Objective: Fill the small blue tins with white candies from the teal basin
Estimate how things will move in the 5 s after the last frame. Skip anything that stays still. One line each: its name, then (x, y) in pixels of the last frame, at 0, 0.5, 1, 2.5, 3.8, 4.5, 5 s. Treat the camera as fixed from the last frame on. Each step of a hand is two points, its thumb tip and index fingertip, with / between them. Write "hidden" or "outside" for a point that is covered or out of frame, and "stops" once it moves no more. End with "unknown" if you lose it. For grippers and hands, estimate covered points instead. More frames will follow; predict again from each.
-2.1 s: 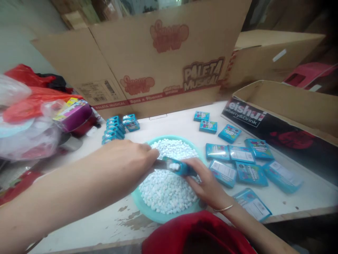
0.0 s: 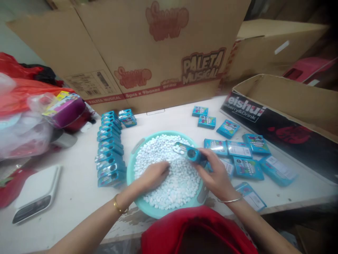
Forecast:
metal scoop: (170, 164) (153, 160) hidden (152, 151) hidden (151, 115) (126, 117)
small blue tin: (189, 153) (183, 157) (181, 160) (182, 160) (179, 160) (155, 126) (128, 122)
left hand: (167, 171)/(167, 171) (145, 165)/(147, 163) unknown
right hand: (196, 163)/(195, 153) (190, 165)/(185, 155) (187, 168)/(182, 158) (188, 167)/(184, 157) (183, 168)/(179, 158) (211, 142)/(219, 138) (203, 143)/(218, 143)

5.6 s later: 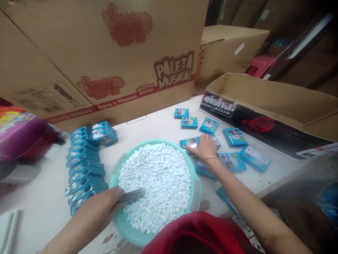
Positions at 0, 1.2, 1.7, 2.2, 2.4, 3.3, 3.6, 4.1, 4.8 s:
metal scoop: (132, 195) (150, 188) (162, 185) (141, 187) (143, 184) (145, 170) (154, 178) (143, 180) (155, 180)
small blue tin: (214, 142) (205, 141) (209, 163) hidden hidden hidden hidden hidden hidden
left hand: (124, 200)/(124, 202) (153, 191)/(151, 190) (153, 190)/(152, 188) (124, 199)/(126, 192) (132, 194)/(128, 194) (143, 177)/(145, 177) (150, 183)/(150, 181) (131, 189)/(124, 191) (149, 189)/(151, 187)
right hand: (186, 146)/(201, 140) (203, 149)/(202, 133) (212, 152)/(206, 149) (181, 183)/(171, 168) (178, 184)/(165, 171) (183, 174)/(180, 157) (185, 169)/(184, 152) (172, 181)/(160, 167) (177, 174)/(173, 158)

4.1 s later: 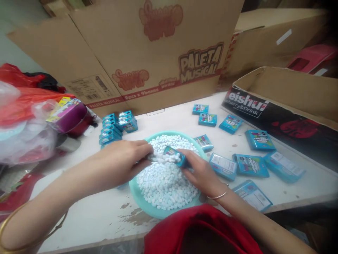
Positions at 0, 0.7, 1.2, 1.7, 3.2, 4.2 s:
metal scoop: (161, 158) (168, 165) (156, 160) (159, 154) (154, 148) (159, 158)
small blue tin: (175, 157) (189, 151) (182, 155) (178, 158) stops
left hand: (151, 162)/(145, 164) (162, 171)/(164, 171) (145, 167)/(147, 163) (137, 157)/(140, 161) (140, 154)/(137, 155) (147, 163)/(149, 161)
right hand: (185, 166)/(176, 151) (191, 160)/(189, 146) (187, 163)/(180, 149) (185, 167)/(176, 153) stops

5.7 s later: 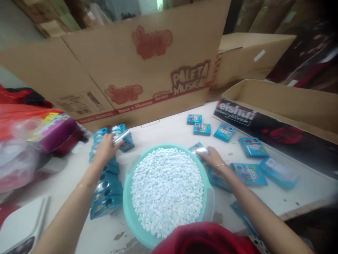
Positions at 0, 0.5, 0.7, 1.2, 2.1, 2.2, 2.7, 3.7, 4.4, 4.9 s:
metal scoop: (121, 138) (164, 185) (180, 182) (153, 178) (152, 166) (164, 171) (155, 175) (170, 181) (162, 177) (146, 178)
small blue tin: (199, 151) (224, 153) (219, 162) (184, 171) (190, 169) (193, 167) (185, 169) (189, 165) (174, 176) (183, 171)
left hand: (124, 142)/(121, 138) (162, 191)/(163, 191) (173, 188)/(173, 186) (143, 187)/(144, 183) (146, 174)/(148, 175) (160, 181)/(163, 178) (146, 185)/(147, 181) (166, 187)/(168, 185) (141, 182)/(140, 186) (135, 181)/(136, 184)
right hand: (198, 150)/(206, 153) (234, 149)/(237, 143) (228, 159)/(228, 150) (185, 180)/(184, 166) (189, 177)/(190, 163) (192, 175)/(195, 162) (186, 177)/(185, 165) (188, 173)/(191, 160) (176, 183)/(173, 170) (184, 180)/(184, 166)

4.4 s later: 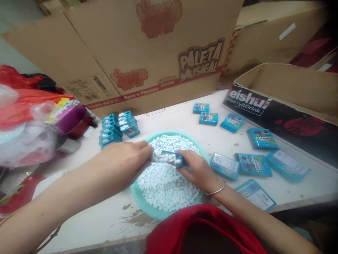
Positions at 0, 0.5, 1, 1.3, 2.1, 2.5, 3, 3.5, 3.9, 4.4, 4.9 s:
metal scoop: (163, 158) (149, 160) (171, 168) (160, 157) (159, 162) (169, 166) (165, 158) (176, 157) (135, 118) (140, 131) (160, 183)
small blue tin: (174, 158) (184, 154) (190, 148) (179, 156) (191, 149) (192, 146) (176, 157) (176, 163) (140, 126) (141, 134) (135, 136)
small blue tin: (224, 165) (224, 165) (224, 165) (224, 165) (224, 165) (224, 165) (224, 165) (224, 165) (224, 165) (228, 144) (246, 157)
left hand: (144, 161)/(143, 165) (139, 161)/(139, 165) (164, 172)/(164, 170) (148, 162)/(148, 163) (153, 163)/(154, 165) (160, 170)/(162, 168) (148, 159)/(148, 163) (166, 174)/(167, 153) (138, 130)/(134, 128) (137, 139)/(134, 136) (158, 185)/(157, 188)
right hand: (177, 165)/(174, 153) (184, 162)/(185, 149) (190, 155)/(193, 144) (180, 162)/(179, 151) (188, 157)/(192, 145) (190, 155)/(194, 144) (177, 164)/(176, 152) (173, 171)/(173, 158) (216, 146)/(220, 132) (219, 160)/(223, 138) (251, 145)/(216, 144)

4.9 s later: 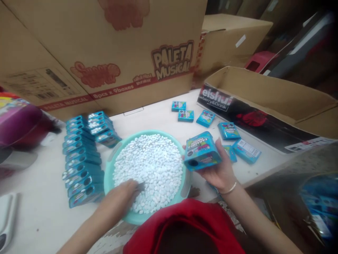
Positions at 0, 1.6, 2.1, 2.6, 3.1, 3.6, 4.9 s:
metal scoop: (139, 187) hidden (128, 165) (152, 166) (141, 162) (129, 157) hidden
small blue tin: (202, 151) (155, 172) (161, 160) (165, 154) (155, 163) (157, 162) (154, 167)
right hand: (217, 139)/(190, 140) (167, 175)/(161, 164) (175, 167)/(175, 154) (181, 161)/(185, 148) (168, 167)/(162, 156) (171, 166)/(167, 155) (170, 170)/(164, 159)

